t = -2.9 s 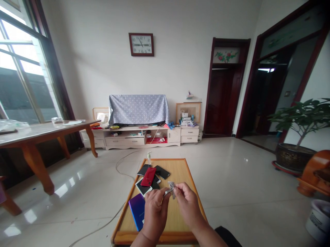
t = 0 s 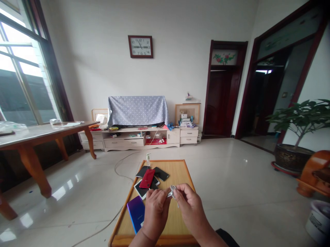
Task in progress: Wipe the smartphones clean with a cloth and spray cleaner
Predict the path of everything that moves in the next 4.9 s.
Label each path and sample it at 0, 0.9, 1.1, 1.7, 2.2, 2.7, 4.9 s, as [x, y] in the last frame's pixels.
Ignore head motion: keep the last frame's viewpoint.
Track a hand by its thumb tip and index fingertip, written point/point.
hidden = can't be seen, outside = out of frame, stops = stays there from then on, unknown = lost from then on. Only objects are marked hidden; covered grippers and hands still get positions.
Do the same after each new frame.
white-framed gold smartphone: [168, 196] [171, 196] [173, 195] [174, 206] [167, 200] [167, 200] hidden
small grey-white wiping cloth: [173, 190] [175, 190] [182, 186] [173, 188] [180, 203] [181, 195] [175, 186]
left hand: [170, 197]/[173, 190] [173, 199]/[174, 196] [175, 198]/[177, 193] [178, 195]/[179, 199] [163, 189]/[162, 191] [161, 192]/[156, 190] unknown
right hand: [177, 190]/[175, 191] [179, 187]/[178, 191] [181, 183]/[181, 187] [177, 189]/[176, 190] [180, 196]/[179, 204] [178, 196]/[179, 199] [174, 199]/[171, 189]

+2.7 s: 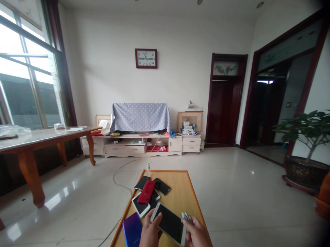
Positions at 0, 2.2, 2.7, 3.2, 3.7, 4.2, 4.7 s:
white-framed gold smartphone: [170, 223] hidden hidden hidden [177, 207] [179, 206] [180, 206]
small grey-white wiping cloth: [186, 218] [179, 203] [179, 203] [182, 200] [176, 206] [178, 205] [182, 201]
right hand: [183, 219]/[184, 221] [177, 220]/[174, 207] [180, 211]/[176, 211] [185, 201]/[182, 205] [175, 215]/[173, 211] [176, 218]/[174, 211] [181, 215]/[178, 209]

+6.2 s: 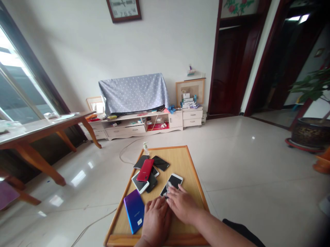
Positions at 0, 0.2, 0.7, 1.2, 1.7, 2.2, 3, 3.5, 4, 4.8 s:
small grey-white wiping cloth: [169, 188] [180, 176] [176, 180] [167, 185] [164, 182] [168, 186] [168, 186] [166, 191] [164, 189] [161, 187]
right hand: [170, 197]/[167, 191] [176, 186]/[174, 182] [171, 191]/[170, 187] [164, 193]/[161, 191] [162, 187]/[159, 187] [167, 193]/[163, 196] [169, 194]/[164, 196] [167, 193]/[166, 197] unknown

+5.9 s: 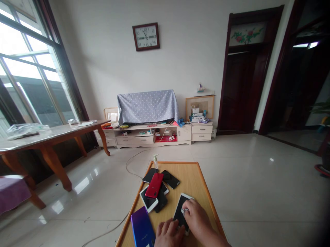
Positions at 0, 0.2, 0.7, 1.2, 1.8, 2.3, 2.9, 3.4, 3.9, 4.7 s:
white-framed gold smartphone: [183, 211] [182, 211] [183, 208] [181, 209] [176, 215] [172, 217] [169, 216] [172, 217] [174, 213] [177, 212]
small grey-white wiping cloth: [186, 208] [186, 208] [180, 216] [182, 213] [178, 215] [179, 208] [175, 210] [175, 201] [176, 201] [183, 200]
left hand: [183, 238]/[184, 227] [183, 240]/[184, 227] [182, 239]/[185, 225] [180, 241]/[183, 227] outside/[179, 239] outside/[176, 242] [174, 246]/[177, 229] outside/[179, 232] outside/[181, 232] outside/[183, 228]
right hand: [190, 210]/[185, 210] [190, 211]/[184, 213] [184, 215]/[182, 217] [180, 226]/[175, 215] [180, 225]/[173, 215] [175, 220]/[174, 209] [170, 222]/[172, 211] [171, 206]/[171, 200] [171, 208]/[172, 202] [177, 207]/[178, 200]

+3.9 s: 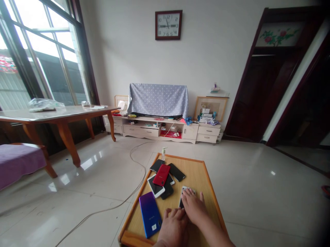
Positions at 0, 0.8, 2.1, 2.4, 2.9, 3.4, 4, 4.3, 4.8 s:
small grey-white wiping cloth: [187, 191] [194, 191] [199, 207] [198, 205] [194, 196] [191, 193] [189, 201] [187, 189] [190, 196]
left hand: [190, 231]/[192, 218] [193, 230]/[194, 215] [195, 230]/[195, 216] [194, 230]/[195, 216] [194, 231]/[196, 216] [193, 228]/[196, 217] [188, 224]/[193, 216] [190, 227]/[192, 219] [192, 229]/[194, 217]
right hand: [184, 196]/[182, 191] [189, 197]/[188, 190] [195, 218]/[192, 209] [194, 215]/[191, 208] [189, 201]/[190, 194] [186, 199]/[187, 192] [184, 209]/[182, 203] [183, 194]/[180, 189] [187, 205]/[183, 198]

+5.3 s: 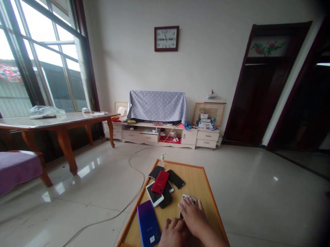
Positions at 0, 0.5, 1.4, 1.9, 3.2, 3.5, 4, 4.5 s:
white-framed gold smartphone: [187, 210] [188, 211] [190, 212] [189, 212] [191, 219] stops
small grey-white wiping cloth: [187, 200] [187, 199] [191, 211] [190, 213] [195, 215] [194, 216] [195, 217] [195, 212]
left hand: [191, 239]/[192, 229] [192, 241]/[193, 228] [192, 237]/[194, 221] [185, 235]/[183, 220] [189, 238]/[182, 219] [189, 236]/[182, 216] [184, 232]/[182, 214] [185, 231]/[183, 214]
right hand: [180, 206]/[181, 200] [181, 205]/[181, 199] [186, 222]/[183, 212] [185, 223]/[183, 212] [191, 226]/[189, 215] [191, 226]/[189, 214] [187, 228]/[186, 215] [188, 221]/[186, 209]

